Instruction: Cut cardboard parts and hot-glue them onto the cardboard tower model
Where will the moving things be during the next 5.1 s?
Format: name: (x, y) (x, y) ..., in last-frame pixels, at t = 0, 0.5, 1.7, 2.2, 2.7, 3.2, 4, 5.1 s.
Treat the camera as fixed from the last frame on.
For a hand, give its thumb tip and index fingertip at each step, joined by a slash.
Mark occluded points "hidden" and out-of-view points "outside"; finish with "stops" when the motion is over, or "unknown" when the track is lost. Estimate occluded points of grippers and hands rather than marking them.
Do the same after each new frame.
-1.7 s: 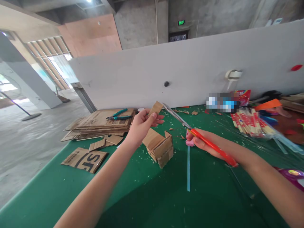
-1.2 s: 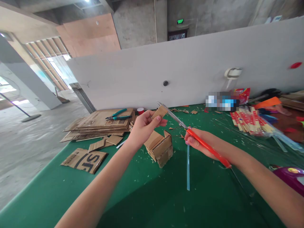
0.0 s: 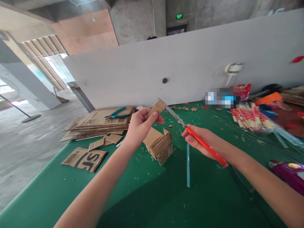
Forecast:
red and yellow scissors: (189, 130) (188, 130) (201, 115) (200, 116) (198, 119) (182, 132) (182, 132) (182, 135)
small cardboard piece: (158, 108) (160, 110) (155, 111) (157, 116) (153, 112) (156, 113) (154, 112) (153, 112)
left hand: (160, 112)/(159, 117) (161, 113)/(161, 117) (156, 114)/(157, 115) (156, 121)/(157, 115) (154, 111)/(154, 117) stops
right hand: (183, 138)/(185, 139) (182, 137)/(185, 139) (196, 120)/(205, 125) unknown

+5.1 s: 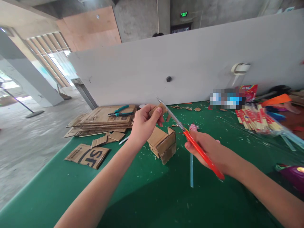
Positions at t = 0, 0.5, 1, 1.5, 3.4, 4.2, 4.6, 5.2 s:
red and yellow scissors: (188, 135) (187, 134) (223, 116) (218, 126) (235, 130) stops
small cardboard piece: (160, 110) (160, 109) (156, 105) (157, 110) hidden (165, 132) (163, 129) (163, 130)
cardboard tower model: (162, 144) (162, 144) (162, 144) (162, 144) (156, 133) stops
left hand: (163, 108)/(162, 117) (163, 108)/(163, 117) (157, 105)/(157, 111) (160, 110)/(158, 111) (152, 146)/(152, 128) stops
right hand: (184, 143)/(195, 147) (183, 144)/(192, 149) (216, 104)/(213, 122) (222, 119)/(226, 108) unknown

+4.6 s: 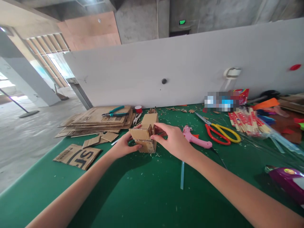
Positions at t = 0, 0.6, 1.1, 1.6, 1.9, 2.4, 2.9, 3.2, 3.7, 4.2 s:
small cardboard piece: (152, 130) (153, 130) (154, 130) (173, 108) (172, 109) (170, 116) (164, 124) (164, 127) (164, 132) (165, 130)
cardboard tower model: (146, 134) (147, 134) (147, 134) (156, 137) (161, 140) (157, 138) (149, 142) (142, 137) stops
left hand: (142, 146)/(142, 127) (143, 146)/(143, 128) (143, 147)/(144, 132) (156, 161)/(154, 135) (148, 147)/(151, 129) (163, 149)/(159, 131) (163, 138)/(154, 129) (163, 131)/(166, 125) (164, 134)/(166, 133) (165, 133)/(167, 131)
right hand: (152, 137)/(150, 128) (154, 136)/(150, 125) (154, 135)/(151, 125) (173, 111)/(174, 100) (174, 110)/(170, 102) (170, 118)/(165, 111) (167, 125)/(160, 121) (168, 129)/(160, 117) (181, 126)/(172, 116) (200, 149)/(198, 143)

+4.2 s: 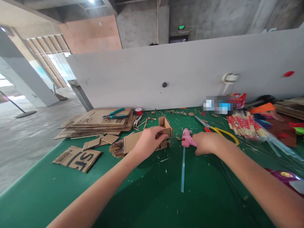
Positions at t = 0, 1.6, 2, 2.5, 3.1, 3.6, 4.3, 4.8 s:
small cardboard piece: (165, 132) (158, 139) (160, 140) (160, 143) (160, 143) (152, 131) (156, 137) (156, 137)
pink hot glue gun: (191, 140) (254, 131) (213, 132) (232, 122) (212, 103) (191, 151) (190, 153) (191, 153)
left hand: (166, 135)/(167, 133) (159, 136)/(164, 132) (160, 138)/(165, 133) (160, 140)/(164, 137) (160, 140)/(164, 136) (153, 129)/(153, 127) (157, 135)/(160, 130) (157, 134)/(160, 130)
right hand: (200, 151)/(197, 146) (241, 124)/(234, 136) (201, 127)/(199, 132) (211, 116)/(205, 121) (199, 99)/(199, 105) (181, 153)/(180, 162) (179, 156)/(181, 166) (179, 156)/(184, 167)

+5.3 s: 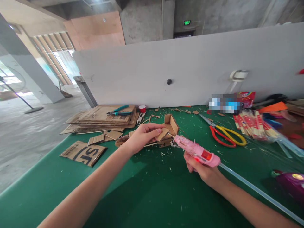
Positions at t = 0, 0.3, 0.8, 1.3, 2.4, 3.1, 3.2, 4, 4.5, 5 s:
pink hot glue gun: (197, 152) (196, 152) (194, 155) (193, 156) (193, 155) (190, 160) (191, 158) (190, 161) (192, 158) (190, 162)
right hand: (184, 155)/(189, 166) (183, 154)/(190, 166) (181, 156)/(191, 169) (180, 157)/(190, 169) (180, 158)/(189, 168) (178, 162)/(189, 170) (179, 160)/(188, 168) (179, 161)/(191, 169) (180, 158)/(188, 167) (179, 161)/(190, 169)

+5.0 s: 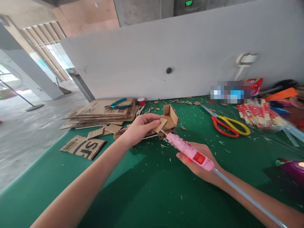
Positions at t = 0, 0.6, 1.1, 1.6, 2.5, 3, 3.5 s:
small cardboard piece: (161, 125) (160, 126) (161, 126) (160, 121) (165, 121) (163, 118) (165, 118)
pink hot glue gun: (190, 153) (194, 147) (194, 146) (196, 148) (212, 136) (194, 148) (194, 148)
left hand: (161, 122)/(164, 119) (161, 122)/(164, 119) (161, 123)/(164, 119) (160, 118)/(157, 117) (167, 120)/(166, 116) (160, 116)/(161, 117) (163, 117)/(164, 119)
right hand: (178, 152)/(191, 160) (180, 148)/(189, 157) (181, 147)/(190, 157) (182, 150)/(184, 152) (196, 137)/(194, 140) (182, 148)/(187, 151) (182, 147)/(190, 151)

